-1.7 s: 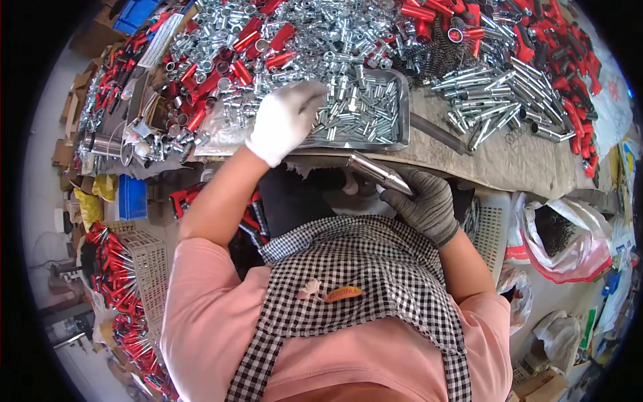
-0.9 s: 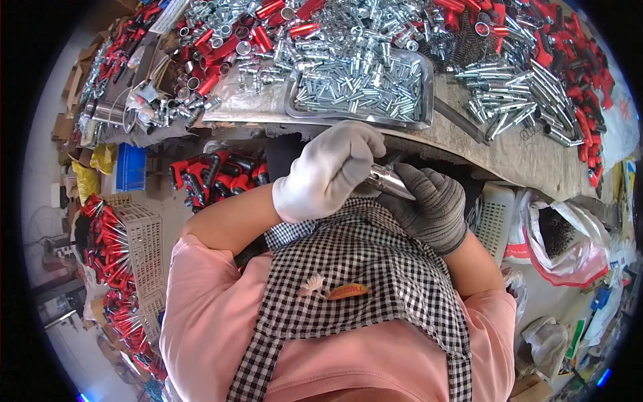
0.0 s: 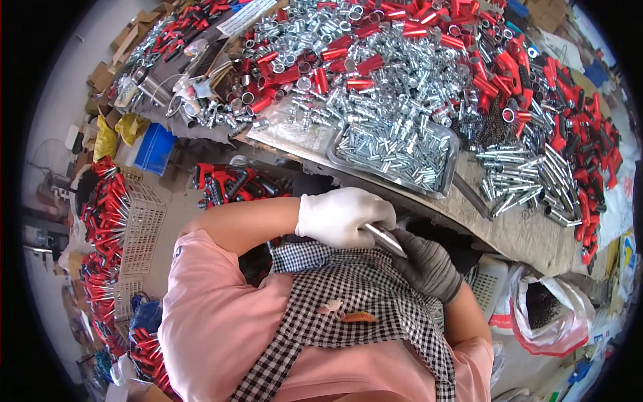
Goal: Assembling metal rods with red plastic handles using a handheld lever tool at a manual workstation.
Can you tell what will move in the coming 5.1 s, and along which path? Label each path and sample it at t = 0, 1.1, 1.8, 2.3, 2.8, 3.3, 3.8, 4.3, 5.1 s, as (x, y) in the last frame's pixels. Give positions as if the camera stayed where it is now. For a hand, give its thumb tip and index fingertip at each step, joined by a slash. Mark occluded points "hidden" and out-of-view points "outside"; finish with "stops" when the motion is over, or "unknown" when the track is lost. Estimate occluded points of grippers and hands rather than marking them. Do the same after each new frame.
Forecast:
steel tube with red sleeve: (385, 239) (384, 209) (370, 230) (376, 215) (370, 219) (368, 214) (368, 210) (363, 199) (381, 186)
dark coil spring: hidden hidden hidden hidden hidden hidden hidden (433, 162) (407, 179)
left hand: (372, 238)/(383, 225) (370, 168)/(393, 158) (386, 205)/(397, 204) (394, 223)/(391, 222) (387, 226)/(382, 226) (386, 223)/(381, 224) (386, 219)/(379, 223) (379, 218)/(375, 206) (400, 206)/(395, 185)
right hand: (398, 259)/(398, 226) (397, 240)/(370, 224) (475, 132)/(476, 117) (477, 124)/(479, 115) (469, 121)/(478, 118) (459, 132)/(467, 123) (466, 120)/(473, 120) (433, 173)/(431, 155) (516, 81)/(523, 77)

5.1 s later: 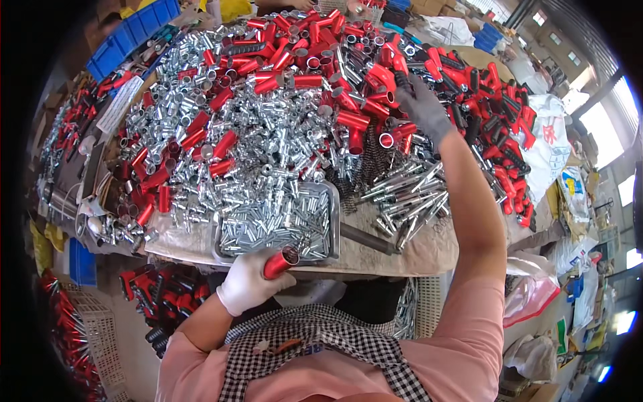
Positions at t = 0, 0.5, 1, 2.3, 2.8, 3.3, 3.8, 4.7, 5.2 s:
steel tube with red sleeve: (269, 271) (271, 276) (249, 279) (242, 276) (261, 300) (243, 277) (265, 293) (260, 295) (226, 281)
red and black pistol-grip handle: (388, 78) (371, 74) (336, 276) (289, 383) (294, 370) (284, 388) (310, 367) (294, 354) (267, 355)
dark coil spring: (291, 254) (295, 263) (298, 273) hidden hidden hidden hidden hidden hidden
left hand: (294, 284)/(284, 264) (292, 288)/(286, 265) (262, 284)/(255, 271) (256, 284)/(250, 279) (268, 313)/(268, 301) (261, 291)/(263, 282) (265, 293)/(256, 282) (254, 295)/(251, 289) (185, 245)/(207, 255)
right hand: (386, 96)/(395, 85) (367, 83)/(380, 80) (374, 250)/(360, 221) (313, 307)/(283, 311) (320, 321)/(300, 304) (324, 319)/(280, 322) (321, 334)/(313, 308) (308, 326)/(296, 311) (288, 315)/(270, 304)

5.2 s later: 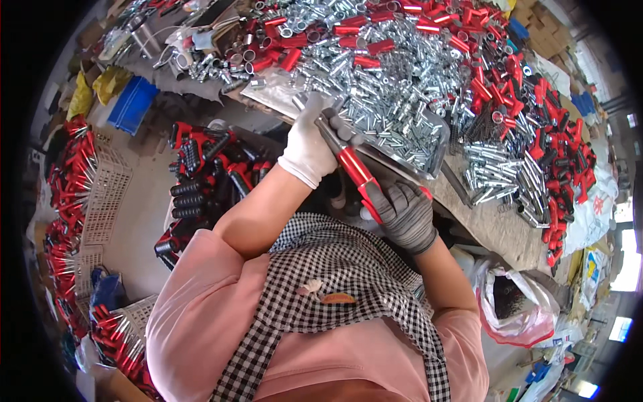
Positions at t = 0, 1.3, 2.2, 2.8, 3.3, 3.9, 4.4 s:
steel tube with red sleeve: (336, 144) (326, 180) (317, 161) (309, 158) (306, 165) (345, 194) (347, 205)
red and black pistol-grip handle: (387, 204) (287, 209) (282, 199) (279, 192) (277, 200) hidden hidden
silver nozzle fitting: hidden (377, 118) (340, 145) (333, 140) (334, 146) (389, 175) (396, 192)
knurled silver collar: hidden hidden hidden hidden (319, 41) (371, 181) (376, 197)
left hand: (312, 94)/(333, 111) (347, 174)/(360, 164) (330, 157)/(349, 145) (329, 151)/(340, 136) (332, 163)/(346, 137) (362, 207)/(363, 190) (367, 220)/(367, 201)
right hand: (366, 209)/(369, 182) (381, 124)/(378, 114) (330, 162)/(325, 142) (285, 44)/(289, 37) (322, 48)/(323, 47) (357, 202)/(368, 151) (381, 205)/(379, 157)

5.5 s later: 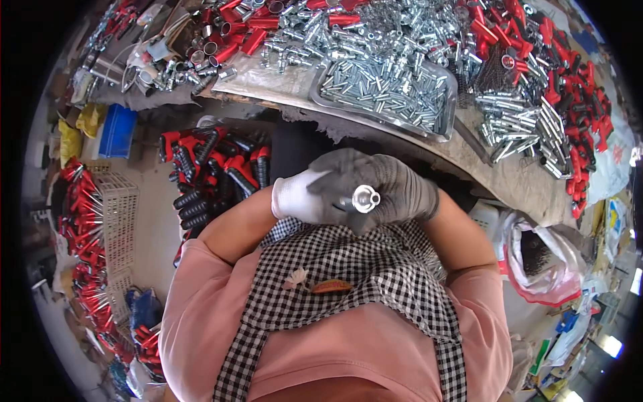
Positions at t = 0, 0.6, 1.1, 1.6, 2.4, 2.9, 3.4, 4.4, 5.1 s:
steel tube with red sleeve: (344, 202) (349, 198) (354, 195) (355, 190) (354, 190) (353, 192) (344, 187) (366, 164) (374, 160)
red and black pistol-grip handle: hidden hidden hidden (314, 213) hidden hidden hidden (315, 160) (323, 166)
silver nozzle fitting: (372, 199) (381, 194) hidden hidden (395, 194) (394, 186) (374, 182) (394, 160) (402, 152)
knurled silver collar: (362, 199) (368, 196) (366, 196) (368, 191) (373, 190) (375, 186) (363, 184) (384, 159) (391, 153)
left hand: (355, 226)/(379, 186) (369, 211)/(382, 191) (370, 218)/(368, 202) (375, 219)/(364, 204) (373, 213)/(375, 200) (374, 212)/(372, 198) (362, 211)/(382, 173) (379, 150)/(383, 130) (396, 158)/(407, 131)
right hand: (363, 241)/(327, 198) (348, 234)/(339, 178) (382, 211)/(365, 193) (386, 205)/(359, 192) (378, 208)/(363, 176) (364, 218)/(386, 172) (348, 220)/(334, 179) (343, 161)/(354, 150) (351, 148)/(359, 142)

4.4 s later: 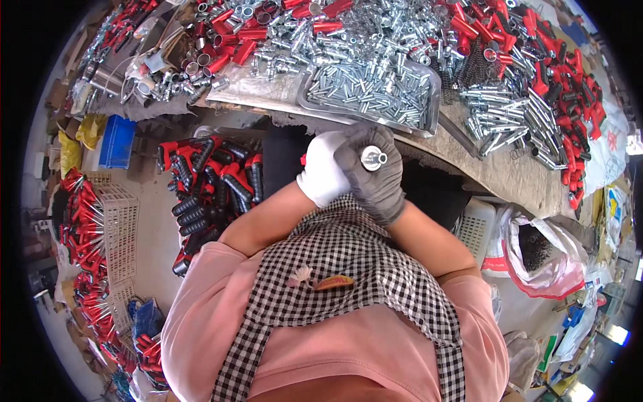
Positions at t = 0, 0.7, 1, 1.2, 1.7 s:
steel tube with red sleeve: (354, 163) (360, 159) (305, 141) (326, 165) (380, 192)
red and black pistol-grip handle: (304, 161) (311, 166) (370, 187) (393, 213) (398, 204)
silver nozzle fitting: (380, 158) (387, 149) (246, 80) (276, 123) hidden
knurled silver collar: (371, 158) (377, 151) (263, 96) (288, 135) hidden
left hand: (366, 149)/(370, 130) (382, 156)/(391, 129) (309, 111)/(318, 126) (312, 134)/(327, 142) (394, 180)/(399, 184)
right hand: (329, 160)/(341, 150) (337, 148)/(345, 142) (365, 204)/(378, 135) (386, 229)/(383, 184) (394, 198)/(392, 200)

